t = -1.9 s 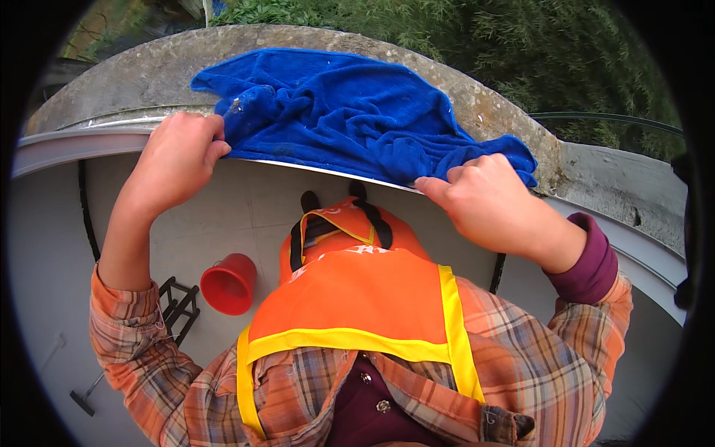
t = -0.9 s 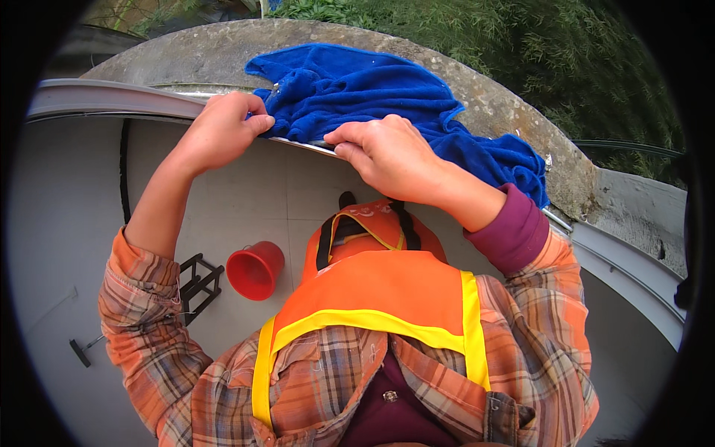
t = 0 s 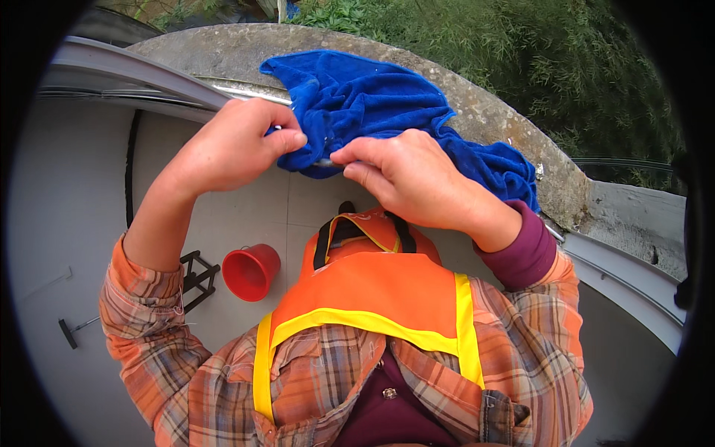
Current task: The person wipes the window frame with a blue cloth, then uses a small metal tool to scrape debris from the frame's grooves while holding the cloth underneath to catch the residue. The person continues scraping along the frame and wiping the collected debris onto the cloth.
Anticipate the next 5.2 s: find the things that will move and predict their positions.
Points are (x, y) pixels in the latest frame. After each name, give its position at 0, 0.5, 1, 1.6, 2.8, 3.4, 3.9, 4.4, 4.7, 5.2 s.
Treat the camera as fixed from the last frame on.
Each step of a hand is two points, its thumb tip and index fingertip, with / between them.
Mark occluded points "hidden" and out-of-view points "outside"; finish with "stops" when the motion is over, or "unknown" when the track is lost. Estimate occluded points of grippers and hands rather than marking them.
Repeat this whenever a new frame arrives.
blue cloth: (374, 106) (369, 133) (339, 136) (322, 145) (369, 110) (379, 112) (374, 112) (348, 100) (367, 110) (423, 96)
small flat metal tool: (330, 162) (358, 185) (414, 112) (450, 117) (431, 163) (385, 167) (368, 165) (344, 145) (385, 161) (481, 103)
blue plastic scraper: hidden (250, 161) (227, 158) (186, 159) (239, 108) hidden hidden hidden hidden hidden
left hand: (294, 139)/(287, 137) (255, 165)/(256, 152) (246, 155)/(242, 154) (200, 159)/(203, 157) (245, 123)/(238, 95) (260, 121)/(267, 114) (271, 121)/(263, 120) (296, 126)/(286, 133) (329, 131)/(316, 143) (394, 60)/(385, 60)
right hand: (350, 173)/(344, 165) (375, 194)/(366, 177) (417, 137)/(416, 127) (431, 143)/(439, 135) (460, 174)/(437, 153) (421, 181)/(404, 169) (393, 192)/(373, 161) (365, 146)/(356, 145) (395, 162)/(386, 154) (455, 114)/(454, 99)

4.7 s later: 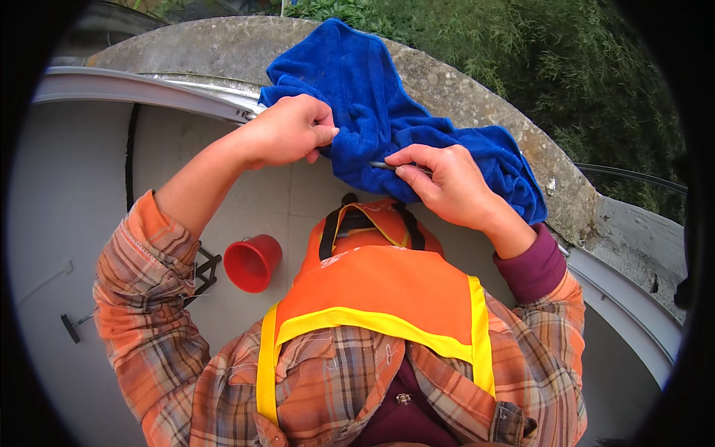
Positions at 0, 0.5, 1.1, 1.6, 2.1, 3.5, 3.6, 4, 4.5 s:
blue cloth: (374, 112) (435, 101) (460, 81) (512, 73) (352, 96) (295, 70) (298, 69) (288, 70) (300, 68)
small flat metal tool: (391, 167) (496, 113) (548, 52) (615, 96) (439, 117) (274, 121) (275, 121) (269, 102) (268, 116)
blue plastic scraper: hidden hidden hidden hidden (273, 155) (273, 203) (272, 203) (275, 198) (270, 201)
left hand: (333, 132)/(320, 144) (406, 61)/(396, 60) (351, 66)/(328, 65) outside (246, 146)/(259, 138) (276, 201)/(276, 200) (278, 204)/(278, 200) (284, 197)/(285, 199) (278, 193)/(285, 196)
right hand: (402, 168)/(392, 159) (468, 123)/(468, 106) (527, 70)/(512, 70) (598, 123)/(582, 114) (463, 141)/(448, 121) (300, 126)/(295, 117) (302, 129)/(295, 119) (299, 107)/(288, 101) (296, 128)/(285, 117)

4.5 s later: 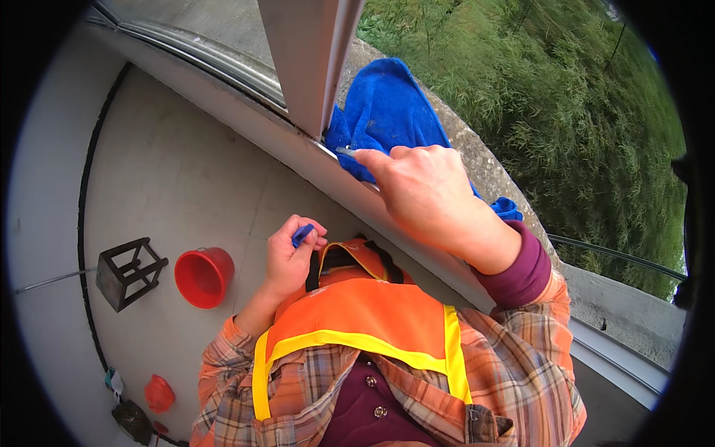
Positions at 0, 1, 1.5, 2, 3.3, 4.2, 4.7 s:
blue cloth: (393, 117) (418, 148) (430, 176) (452, 196) (454, 203) (462, 189) (480, 181)
small flat metal tool: (349, 153) (355, 167) (430, 208) (487, 253) hidden (508, 218) (514, 217)
blue plastic scraper: (302, 235) (319, 234) (324, 225) (387, 199) (381, 180) (421, 108) (462, 36)
left hand: (314, 228)/(319, 233) (334, 231)/(331, 240) (346, 234)/(336, 234) (376, 202)/(386, 191) (377, 186)/(378, 173) (420, 139)/(405, 125) (465, 75)/(451, 66)
right hand: (381, 179)/(366, 161) (381, 195)/(368, 171) (460, 225)/(444, 210) (500, 264)/(495, 250) (425, 239)/(421, 232) (500, 232)/(507, 216) (511, 226)/(511, 230)

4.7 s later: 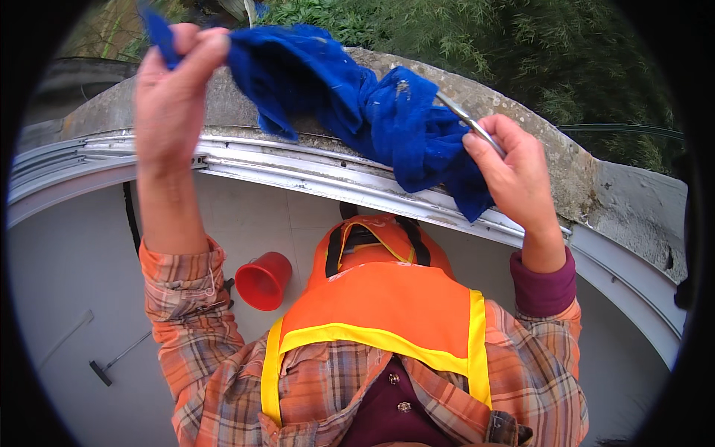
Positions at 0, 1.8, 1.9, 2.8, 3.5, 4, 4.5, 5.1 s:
blue cloth: (363, 106) (338, 93) (338, 93) (301, 101) (343, 119) (358, 106) (417, 147) (446, 149)
small flat metal tool: (469, 123) (232, 157) (231, 158) (282, 161) (348, 176) (401, 191) (453, 208) (504, 214)
blue plastic scraper: (160, 36) (133, 234) (135, 237) (175, 229) (177, 215) (180, 202) (299, 183) (412, 197)
left hand: (208, 42)/(192, 51) (155, 208)/(150, 204) (158, 214)/(151, 210) (199, 220)/(192, 212) unknown
right hand: (469, 137)/(475, 142) (277, 157)/(258, 151) (269, 157)/(252, 151) (320, 161)/(293, 157) (397, 188)/(357, 176) (299, 164)/(270, 160) (491, 220)/(465, 203) (519, 227)/(513, 218)

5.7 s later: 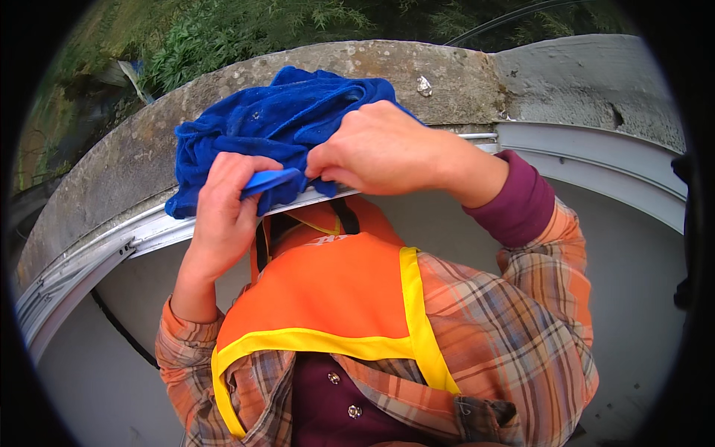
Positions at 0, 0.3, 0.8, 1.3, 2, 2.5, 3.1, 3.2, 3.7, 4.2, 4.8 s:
blue cloth: (285, 125) (220, 128) (199, 146) (209, 152) (187, 129) (173, 139) (220, 170) (214, 162) (188, 171) (218, 170) (154, 184)
small flat metal tool: (348, 125) (313, 111) (250, 91) (245, 198) (289, 84) (351, 13) (341, 162) (231, 202) (169, 235) (269, 207) (143, 245)
blue plastic scraper: (269, 181) (89, 160) (125, 213) (164, 224) (107, 144) (101, 199) (166, 255) (163, 263) (148, 311) (169, 299) (156, 306)
left hand: (253, 187)/(268, 168) (111, 161)/(111, 139) (126, 227)/(128, 206) (147, 244)/(147, 237) (131, 147)/(135, 138) (86, 228)/(86, 209) (145, 266)/(150, 243) (141, 270)/(143, 247) (155, 303)/(144, 287) (171, 301)/(164, 289) (156, 310)/(152, 296)
right hand: (334, 175)/(325, 175) (231, 179)/(218, 161) (261, 108)/(247, 101) (270, 178)/(261, 176) (310, 107)/(293, 69) (367, 67)/(356, 49) (381, 161)/(345, 141) (285, 193)/(249, 188) (184, 247)/(174, 237) (283, 219)/(241, 210) (169, 243)/(150, 239)

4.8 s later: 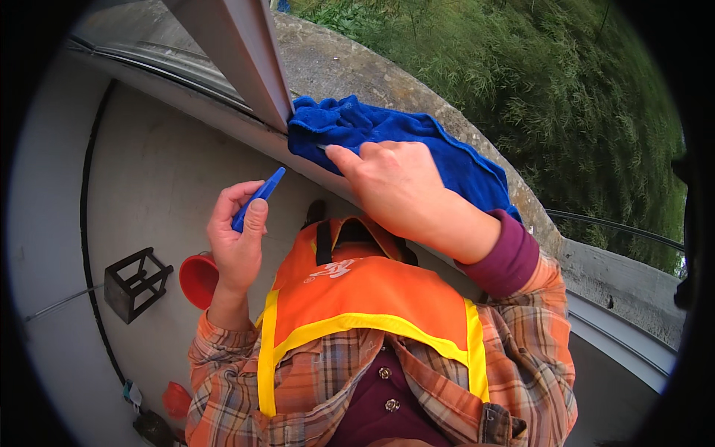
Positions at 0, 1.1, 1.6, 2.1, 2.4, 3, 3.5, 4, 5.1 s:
blue cloth: (408, 134) (406, 138) (428, 168) (460, 190) (463, 196) (468, 196) (468, 197) (471, 197) (465, 194)
small flat metal tool: (324, 148) (325, 149) (425, 210) (501, 249) (502, 255) (487, 245) (492, 250) (496, 245) (478, 246)
blue plastic scraper: (258, 199) (266, 212) (322, 219) (394, 200) (383, 206) (389, 194) stops
left hand: (260, 202)/(258, 187) (269, 215)/(268, 203) (333, 224)/(329, 204) (389, 204)/(397, 195) (384, 196)/(395, 190) stops
right hand: (356, 175)/(338, 152) (340, 174)/(335, 155) (450, 228)/(441, 217) (510, 257)/(506, 245) (507, 266)/(505, 245) (507, 258)/(497, 247) (507, 257)/(495, 243) (508, 252)/(498, 241) (488, 255)/(476, 238)

